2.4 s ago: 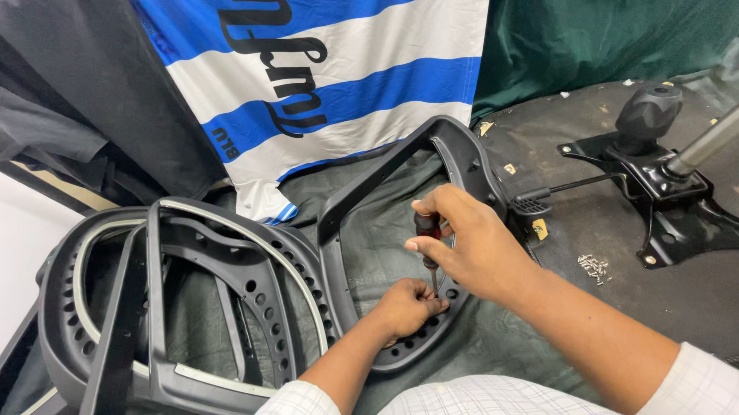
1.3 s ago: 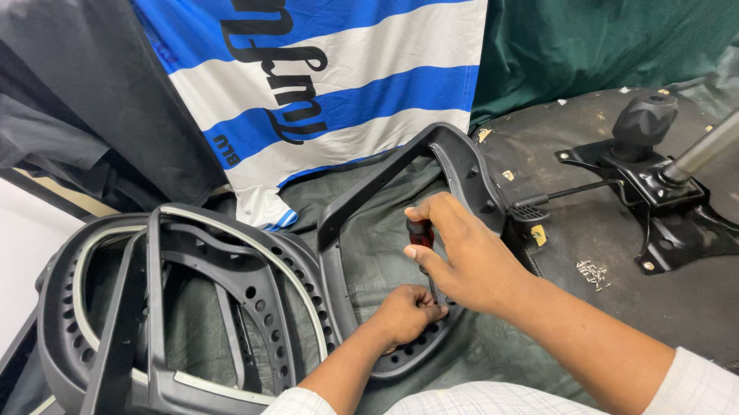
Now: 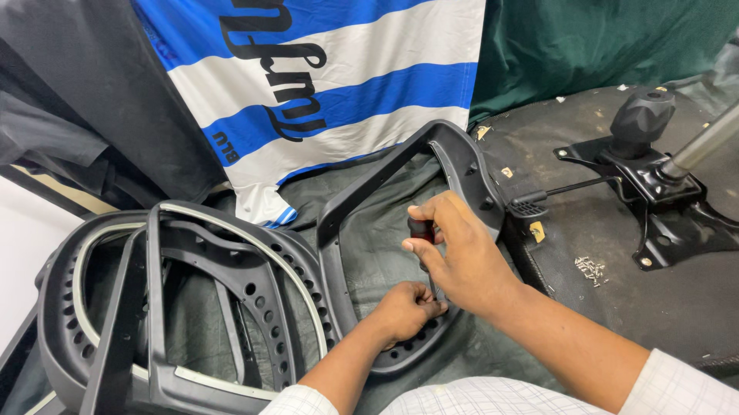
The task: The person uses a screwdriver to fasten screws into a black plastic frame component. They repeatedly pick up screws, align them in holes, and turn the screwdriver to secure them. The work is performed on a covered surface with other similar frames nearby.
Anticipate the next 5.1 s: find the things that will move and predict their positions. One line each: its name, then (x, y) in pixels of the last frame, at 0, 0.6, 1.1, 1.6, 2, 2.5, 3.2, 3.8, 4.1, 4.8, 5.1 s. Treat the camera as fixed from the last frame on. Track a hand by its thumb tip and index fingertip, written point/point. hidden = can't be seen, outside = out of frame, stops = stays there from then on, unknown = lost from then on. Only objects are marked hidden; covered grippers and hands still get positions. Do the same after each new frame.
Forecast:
red and black screwdriver: (424, 244) (420, 243) (414, 241) (403, 253) (409, 247) (422, 249) (418, 248) (419, 247) (422, 249) (424, 260) (429, 259)
left hand: (446, 308)/(428, 314) (446, 308)/(429, 315) (446, 308)/(428, 315) (446, 306)/(447, 294) (443, 310)/(435, 314) stops
right hand: (411, 246)/(417, 215) (404, 254)/(412, 215) (402, 245)/(408, 216) (386, 264)/(392, 229) (401, 252)/(403, 227) (423, 242)/(419, 214) (413, 242)/(409, 216) (411, 251)/(410, 218) (416, 250)/(417, 217) (419, 249)/(417, 223) (426, 246)/(429, 222)

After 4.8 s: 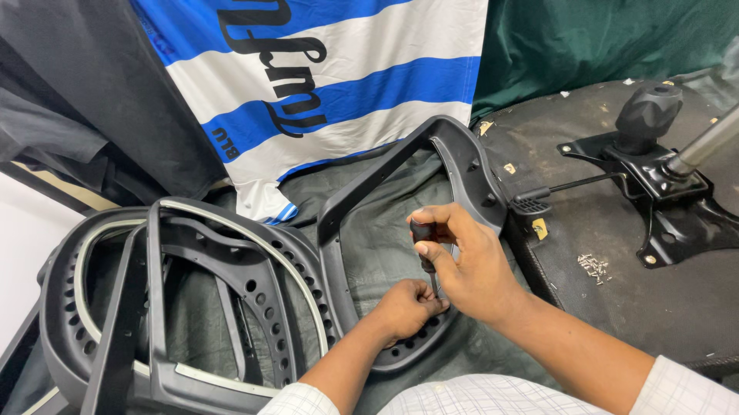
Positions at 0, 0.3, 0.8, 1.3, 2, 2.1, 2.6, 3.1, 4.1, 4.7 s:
right hand: (422, 244)/(420, 218) (429, 242)/(432, 217) (443, 235)/(443, 211) (433, 243)/(430, 199) (418, 254)/(413, 217) (419, 255)/(409, 217) (419, 244)/(422, 207) (411, 268)/(411, 244) (408, 258)/(407, 224) (416, 244)/(421, 209)

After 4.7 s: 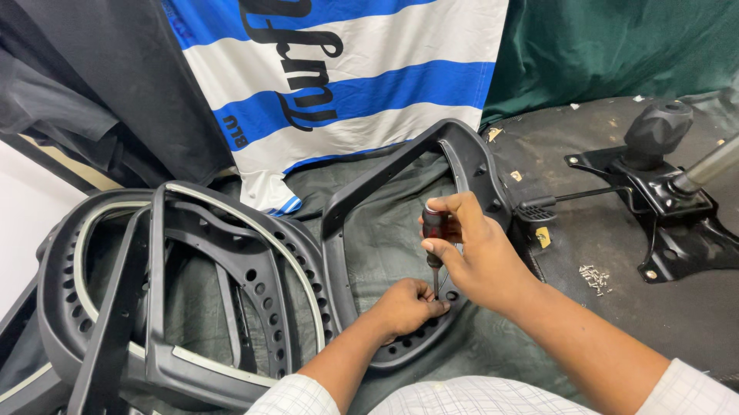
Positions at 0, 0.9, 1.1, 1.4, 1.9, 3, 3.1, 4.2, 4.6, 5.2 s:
red and black screwdriver: (434, 251) (422, 257) (420, 256) (418, 257) (417, 253) (432, 251) (433, 251) (439, 244) (460, 251) (508, 304)
black plastic armrest frame with holes: (476, 187) (472, 194) (473, 194) (471, 195) (471, 192) (468, 181) (467, 182) (464, 176) (461, 189) (451, 224)
left hand: (448, 308)/(430, 312) (447, 305)/(428, 311) (445, 305)/(428, 311) (445, 307)/(427, 311) (460, 324)/(424, 320) (453, 325)/(424, 317) (453, 327)/(423, 320) (431, 356)/(406, 332) (435, 353)/(408, 332) (461, 313)/(425, 328)
right hand: (427, 243)/(434, 209) (423, 245)/(420, 223) (420, 247)/(419, 228) (416, 246)/(416, 225) (414, 250)/(393, 211) (430, 233)/(423, 197) (431, 234)/(424, 198) (437, 231)/(438, 188) (468, 220)/(477, 180) (493, 241)/(502, 235)

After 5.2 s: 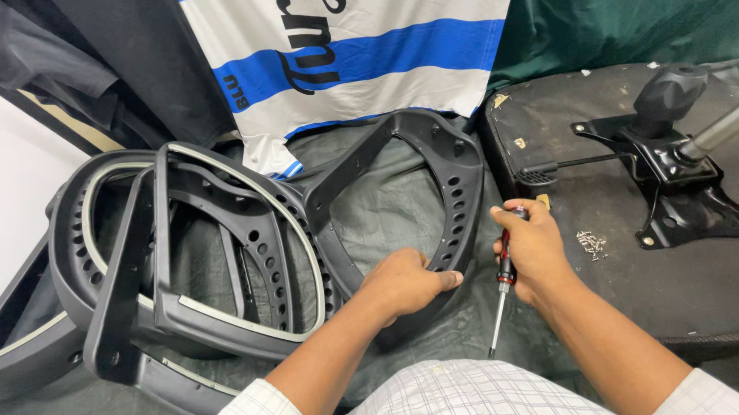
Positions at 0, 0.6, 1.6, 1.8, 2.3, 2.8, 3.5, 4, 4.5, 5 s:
red and black screwdriver: (506, 273) (510, 264) (512, 277) (511, 279) (516, 281) (517, 290) (521, 302) stops
black plastic armrest frame with holes: (453, 191) (463, 168) (464, 191) stops
left hand: (458, 279)/(422, 293) (474, 260)/(444, 283) (495, 275)/(463, 284) (496, 274)/(466, 281) (498, 264)/(480, 277) (485, 272)/(465, 285) (479, 274)/(469, 283) (473, 291)/(451, 299) (478, 295)/(457, 309) (474, 297)/(457, 313)
right hand: (494, 210)/(504, 206) (472, 199)/(494, 193) (479, 221)/(492, 218) (479, 225)/(492, 220) (485, 227)/(498, 222) (486, 239)/(499, 231) (484, 250)/(500, 244) stops

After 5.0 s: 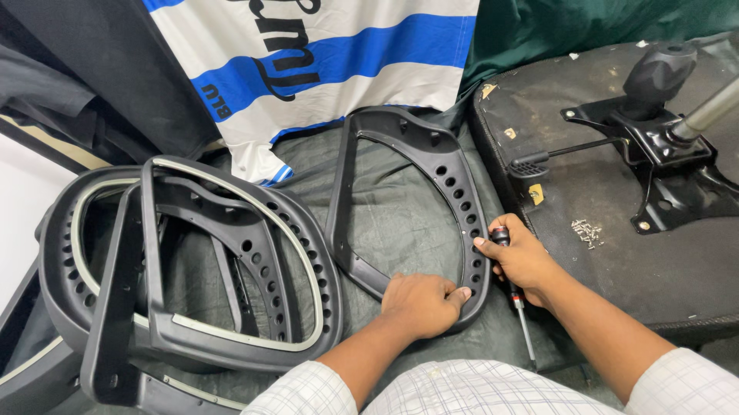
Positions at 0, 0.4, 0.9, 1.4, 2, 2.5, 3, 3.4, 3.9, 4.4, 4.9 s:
red and black screwdriver: (515, 294) (514, 293) (506, 293) (497, 283) stops
black plastic armrest frame with holes: (451, 188) (452, 186) (453, 187) (453, 186) (452, 183) (454, 183) (453, 184) (452, 185) (448, 186) (451, 202) (444, 205)
small silver screw: hidden hidden hidden hidden hidden hidden hidden hidden (506, 220) (471, 255) (452, 304)
left hand: (467, 293)/(451, 311) (467, 292)/(451, 308) (469, 291)/(451, 311) (469, 289)/(452, 297) (472, 277)/(459, 274) (473, 278)/(458, 277) (471, 277)/(457, 277) (467, 275)/(456, 273) (453, 273)/(453, 262) (445, 283)/(448, 281) (440, 325)/(443, 323)
right hand: (476, 243)/(488, 238) (475, 242)/(488, 238) (474, 254)/(492, 229) (543, 222)/(548, 211) (567, 216)/(564, 210) (578, 222)/(570, 217) (571, 217)/(565, 210) (558, 212)/(559, 204) (511, 220)/(513, 214) (479, 257)/(474, 252) (455, 307)/(455, 305)

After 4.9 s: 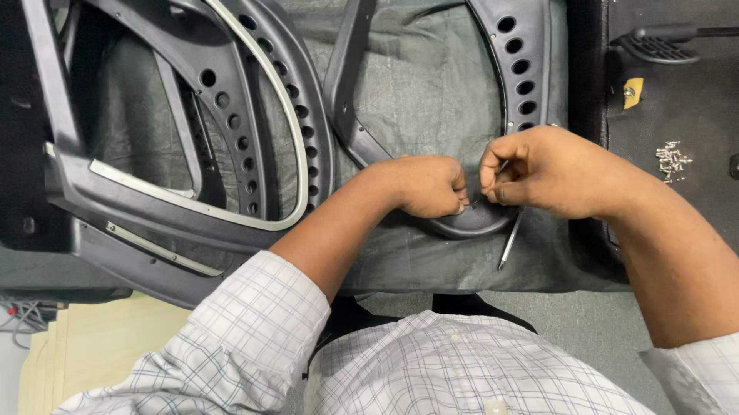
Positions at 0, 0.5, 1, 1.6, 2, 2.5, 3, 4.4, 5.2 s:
red and black screwdriver: (514, 228) (514, 228) (514, 228) (514, 228) (514, 228) (555, 188) (563, 202) (524, 183) (561, 146)
black plastic armrest frame with holes: (513, 56) (516, 54) (523, 37) (532, 36) stops
small silver screw: (485, 193) (467, 206) hidden hidden hidden hidden hidden hidden hidden
left hand: (458, 211)/(458, 208) (460, 213)/(452, 207) (464, 198)/(455, 193) (473, 199)/(474, 199) (482, 195)/(458, 196) (473, 197)/(461, 191) (482, 192)/(464, 194) (475, 189)/(466, 189) (470, 191)/(467, 191)
right hand: (487, 197)/(488, 195) (474, 213)/(474, 205) (483, 194)/(486, 187) (484, 190)/(488, 182) (507, 156)/(495, 151) (557, 149)/(560, 122) (553, 156)/(563, 121) (535, 151)/(529, 124) (569, 82)/(577, 57)

